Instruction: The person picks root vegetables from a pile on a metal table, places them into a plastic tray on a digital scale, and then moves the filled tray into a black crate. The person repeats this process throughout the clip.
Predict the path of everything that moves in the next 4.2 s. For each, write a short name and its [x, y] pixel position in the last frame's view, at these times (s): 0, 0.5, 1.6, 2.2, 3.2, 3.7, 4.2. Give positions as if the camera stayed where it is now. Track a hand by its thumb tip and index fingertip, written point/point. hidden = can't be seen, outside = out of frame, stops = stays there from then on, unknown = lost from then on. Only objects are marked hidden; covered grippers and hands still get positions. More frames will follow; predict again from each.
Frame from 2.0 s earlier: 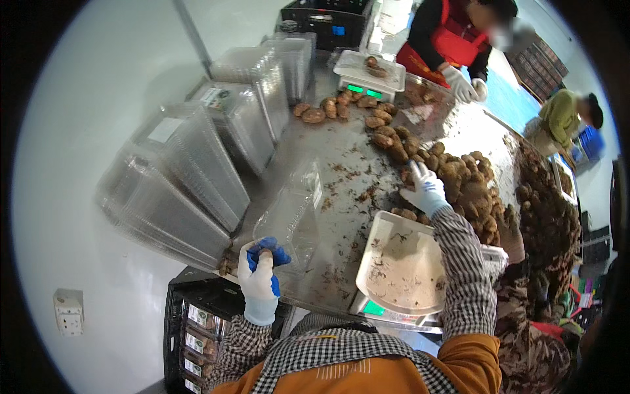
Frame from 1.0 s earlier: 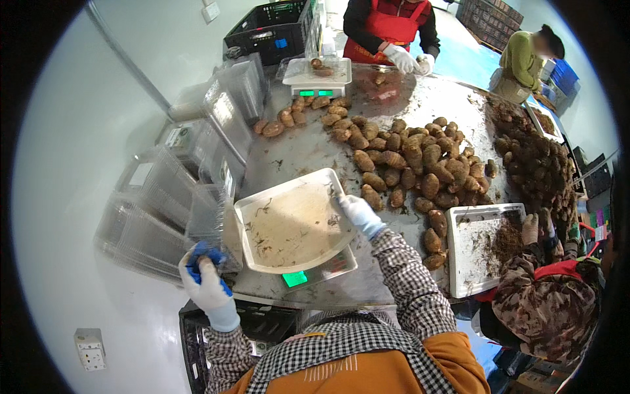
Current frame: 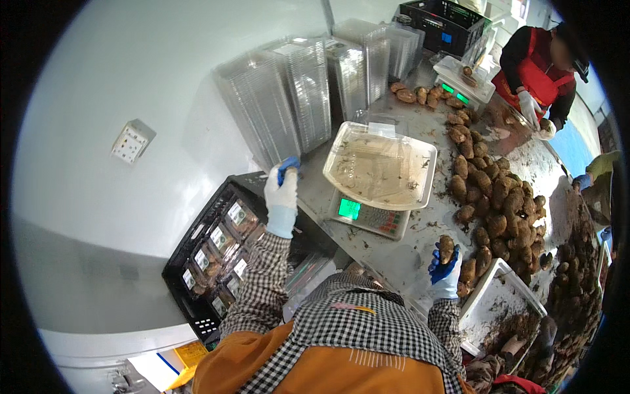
brown taro root with pale tip: [446, 248] [445, 252] [436, 248] [448, 248] [446, 241] [400, 167] hidden
left hand: [289, 169]/[289, 161] [341, 204]/[343, 196] [420, 250]/[455, 225] [432, 257]/[459, 230] [437, 255]/[453, 216] [395, 176]/[399, 150] [416, 200]/[425, 185]
right hand: [456, 245]/[441, 244] [455, 245]/[438, 243] [451, 243]/[431, 237] [465, 262]/[452, 247] [449, 263]/[459, 245] [432, 268]/[430, 262] [452, 273]/[466, 283]

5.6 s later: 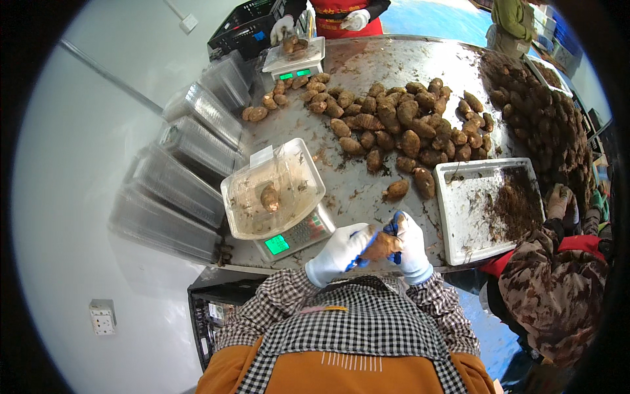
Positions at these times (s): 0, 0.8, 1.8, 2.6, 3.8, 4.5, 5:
oval brown taro root: [381, 245] [377, 224] [370, 227] [260, 184] [280, 186] stops
tapered brown taro root: [397, 190] [397, 190] [397, 190] [397, 190] [359, 220] [351, 228] [360, 236]
small metal paring blade: hidden hidden hidden [385, 209] [388, 226] [381, 224] hidden
left hand: [369, 227]/[377, 239] [368, 240]/[358, 192] [374, 250]/[365, 204] [276, 198]/[256, 175] [358, 219]/[354, 201] [352, 228]/[345, 205] [354, 232]/[354, 213]
right hand: [388, 220]/[387, 222] [396, 207]/[372, 220] [364, 240]/[353, 245] [383, 212]/[377, 214] [386, 230]/[384, 222] [384, 225]/[383, 213] [383, 234]/[383, 226]

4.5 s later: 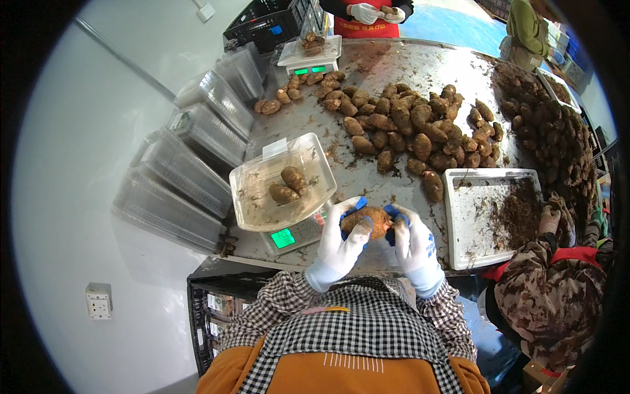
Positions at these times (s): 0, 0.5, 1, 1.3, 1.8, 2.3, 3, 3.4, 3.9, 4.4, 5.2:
tapered brown taro root: [367, 223] [372, 231] [371, 239] [368, 238] [366, 249] [369, 224] [375, 219] [351, 221] [258, 182] [256, 189] [256, 189]
large brown taro root: [432, 186] [432, 186] [432, 186] [432, 186] [432, 186] [432, 186] [432, 186] [432, 186] [427, 178] [373, 212] [353, 246]
left hand: [364, 224]/[358, 201] [366, 228]/[366, 210] [368, 223]/[367, 220] [367, 219]/[364, 229] [369, 245]/[369, 233] [364, 216]/[366, 202] [371, 242]/[354, 198] [358, 226]/[355, 207] [271, 183]/[253, 169] [368, 220]/[374, 203] [352, 266]/[358, 233]
right hand: [395, 224]/[394, 212] [393, 232]/[394, 225] [389, 245]/[393, 235] [390, 253]/[390, 230] [385, 268]/[390, 260] [410, 223]/[413, 206] [393, 222]/[378, 209] [354, 245]/[366, 205] [419, 190]/[433, 172] [379, 224]/[380, 195] [378, 243]/[375, 231]

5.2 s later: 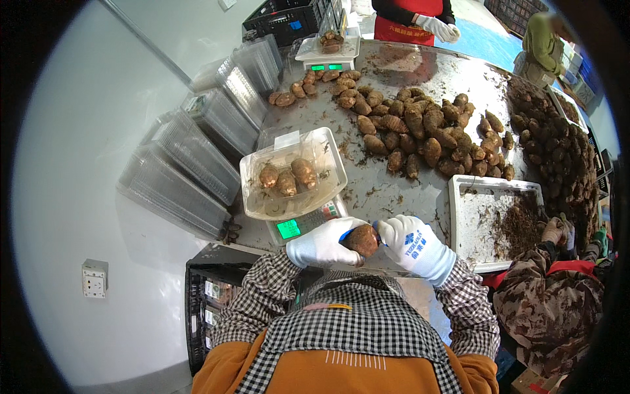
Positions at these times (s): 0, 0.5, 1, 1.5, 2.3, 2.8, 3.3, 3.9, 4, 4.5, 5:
large brown taro root: [362, 239] [367, 215] [377, 209] [372, 213] [306, 175] [290, 164] stops
small brown taro root: [411, 166] [411, 166] [411, 166] [411, 166] [411, 166] [411, 166] [394, 162] [371, 204] [365, 208] [333, 239] [347, 231]
small metal paring blade: hidden [404, 219] hidden hidden [390, 210] hidden hidden hidden hidden hidden [402, 204]
left hand: [358, 260]/[367, 228] [363, 219]/[375, 198] [371, 213]/[375, 195] [365, 233]/[364, 190] [320, 192]/[295, 165] [299, 176]/[290, 160] [351, 208]/[358, 204] [370, 220]/[373, 202] [369, 227]/[368, 199] [373, 237]/[374, 231] [358, 229]/[363, 223]
right hand: [386, 239]/[384, 226] [405, 221]/[408, 217] [394, 222]/[384, 212] [386, 234]/[393, 193] [400, 215]/[390, 205] [416, 184]/[424, 177] [406, 186]/[403, 170] [397, 213]/[391, 186] [391, 215]/[389, 186] [375, 237]/[371, 217] [397, 207]/[390, 214]

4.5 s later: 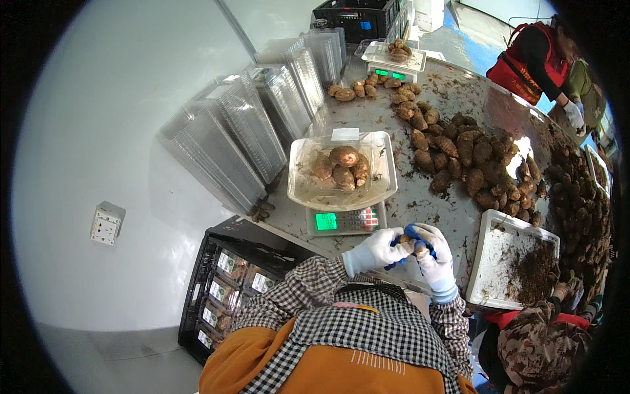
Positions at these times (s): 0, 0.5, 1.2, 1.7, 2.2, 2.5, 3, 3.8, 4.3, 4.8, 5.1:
large brown taro root: [344, 157] [344, 157] [344, 157] [344, 157] [344, 157] [344, 157] [344, 157] [344, 157] [344, 157] [344, 157] [392, 146]
elongated brown taro root: [440, 181] [440, 181] [440, 181] [413, 171] [441, 238] [424, 237] [407, 236] [335, 241] [291, 210] [288, 206] [295, 182]
left hand: [411, 248]/[412, 242] [399, 237]/[403, 232] [392, 240]/[397, 225] [403, 246]/[399, 231] [416, 240]/[416, 221] [407, 235]/[414, 213] [395, 227]/[400, 230] [334, 242]/[339, 225] [279, 191]/[288, 192] [270, 188]/[280, 186] [292, 174]/[293, 161]
right hand: [416, 248]/[416, 228] [438, 225]/[429, 230] [440, 190]/[446, 180] [413, 175]/[423, 163] [453, 233]/[437, 228] [420, 247]/[423, 225] [428, 226]/[417, 226] [410, 208]/[408, 194] [345, 179]/[362, 177] [355, 167]/[356, 136] [394, 156]/[402, 138]

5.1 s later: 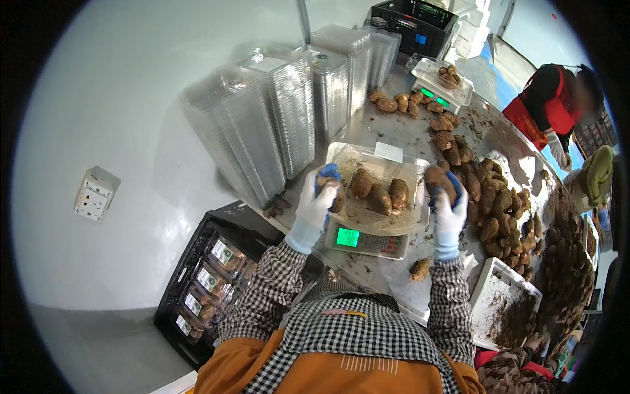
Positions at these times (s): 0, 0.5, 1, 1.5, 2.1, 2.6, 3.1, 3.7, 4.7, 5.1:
large brown taro root: [439, 184] [463, 266] stops
small brown taro root: [420, 269] [420, 269] [422, 261] [428, 278] [424, 281] [425, 264] [413, 263] [413, 269] [411, 276] [413, 274]
elongated brown taro root: [331, 192] [349, 195] [367, 198] stops
left hand: [334, 185]/[336, 170] [392, 198]/[393, 176] [411, 283]/[413, 274] [425, 277]/[427, 263] [418, 295]/[429, 261] [421, 267]/[422, 256] [411, 259]/[410, 257] [412, 265]/[410, 261] [410, 275]/[407, 270] [411, 273]/[408, 268]
right hand: [437, 193]/[447, 176] [457, 272]/[472, 263] [411, 266]/[426, 251] [454, 266]/[448, 267] [430, 280]/[428, 277] [477, 247]/[487, 239] [453, 231]/[459, 221] [454, 242]/[465, 233] [441, 205]/[451, 188] [449, 212]/[457, 201]

